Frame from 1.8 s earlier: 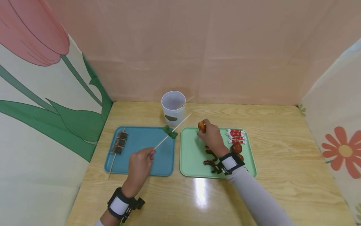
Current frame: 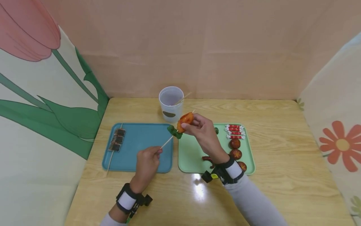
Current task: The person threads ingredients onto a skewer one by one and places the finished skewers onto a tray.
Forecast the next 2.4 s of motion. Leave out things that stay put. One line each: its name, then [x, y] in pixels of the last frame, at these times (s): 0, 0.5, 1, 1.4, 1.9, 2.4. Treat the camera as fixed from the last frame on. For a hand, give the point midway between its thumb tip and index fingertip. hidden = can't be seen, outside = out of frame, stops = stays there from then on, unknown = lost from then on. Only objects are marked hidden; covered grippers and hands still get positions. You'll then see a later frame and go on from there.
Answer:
wooden skewer: [174, 134] [170, 135] [167, 138] [171, 137] [174, 137] [174, 137]
green pepper piece: [174, 132] [170, 133] [167, 135] [171, 135] [175, 135] [174, 135]
orange chicken wing: [186, 122] [181, 124] [177, 125] [183, 127] [187, 127] [187, 126]
green pepper piece: [216, 131] [216, 131] [214, 130] [200, 117] stops
left hand: [171, 150] [165, 151] [162, 153] [165, 153] stops
right hand: [192, 121] [223, 124] [222, 131] [211, 117] [206, 115] [206, 116]

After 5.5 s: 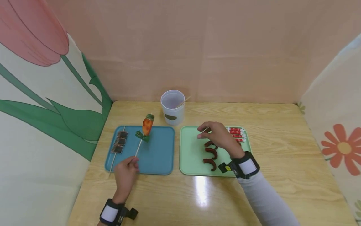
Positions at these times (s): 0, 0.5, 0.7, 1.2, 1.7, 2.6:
wooden skewer: [141, 141] [131, 145] [131, 146] [130, 147] [130, 148] [128, 152]
green pepper piece: [142, 136] [132, 142] [131, 143] stops
orange chicken wing: [147, 126] [135, 132] [135, 133] [133, 135] stops
green pepper piece: [150, 117] [136, 124] [136, 126] stops
left hand: [144, 159] [137, 163] [136, 164] [136, 165] [135, 164] [175, 110]
right hand: [207, 133] [206, 128] [194, 131] [184, 141] [185, 140] [194, 98]

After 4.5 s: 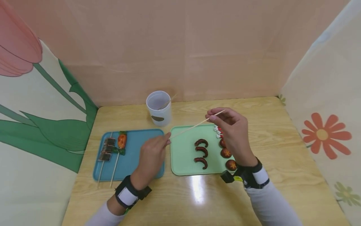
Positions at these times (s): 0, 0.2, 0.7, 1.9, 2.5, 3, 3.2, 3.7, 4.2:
wooden skewer: [196, 126] [192, 127] [173, 127] [177, 129] [176, 128] [176, 132] [175, 133] [184, 127] [170, 125]
dark red octopus tentacle: [202, 141] [202, 141] [198, 141] [201, 113] [197, 117] [196, 121] [196, 122] [176, 134] [163, 134]
left hand: [180, 137] [176, 140] [164, 144] [165, 145] [161, 143] [161, 146] [161, 146] [168, 142] [160, 143]
right hand: [220, 115] [215, 119] [207, 140] [210, 110] [205, 117] [204, 115] [202, 116] [183, 127] [205, 146]

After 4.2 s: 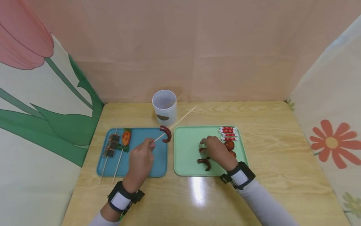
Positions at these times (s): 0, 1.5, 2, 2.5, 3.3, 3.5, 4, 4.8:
wooden skewer: [174, 125] [180, 132] [186, 130] [177, 127] [170, 127] [174, 129] [177, 130] [180, 130]
dark red octopus tentacle: [168, 133] [173, 137] [179, 137] [170, 135] [164, 134] [168, 135] [170, 137] [173, 137]
dark red octopus tentacle: [204, 150] [202, 120] [189, 132] [180, 128] [173, 128] [177, 130] [180, 131] [183, 131]
dark red octopus tentacle: [206, 162] [206, 162] [206, 162] [206, 162] [201, 146] [201, 124] [202, 114] [198, 120]
left hand: [163, 143] [168, 145] [171, 145] [164, 144] [159, 144] [162, 144] [164, 145] [166, 144]
right hand: [209, 147] [208, 117] [196, 130] [202, 152] [208, 144] [209, 122] [210, 110] [205, 118]

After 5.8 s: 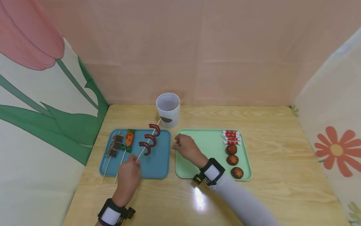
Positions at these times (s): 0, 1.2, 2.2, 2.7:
wooden skewer: [149, 140] [137, 150] stops
dark red octopus tentacle: [147, 147] [139, 152] hidden hidden
dark red octopus tentacle: [152, 139] [141, 144] hidden hidden
dark red octopus tentacle: [156, 128] [142, 136] stops
left hand: [147, 161] [143, 166] [154, 131] [175, 108]
right hand: [182, 142] [179, 145] [182, 139] [185, 116]

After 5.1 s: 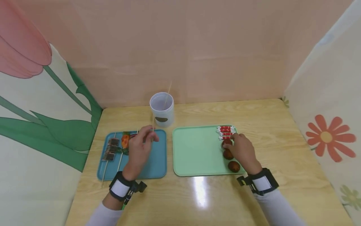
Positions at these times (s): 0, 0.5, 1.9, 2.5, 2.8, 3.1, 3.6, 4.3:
wooden skewer: hidden [155, 127] [174, 132] [175, 132] [175, 134] [177, 131] [186, 122] [182, 122]
brown mushroom: [228, 154] [227, 154] [194, 120] [194, 120] [182, 130] [183, 126] [194, 118] [173, 130]

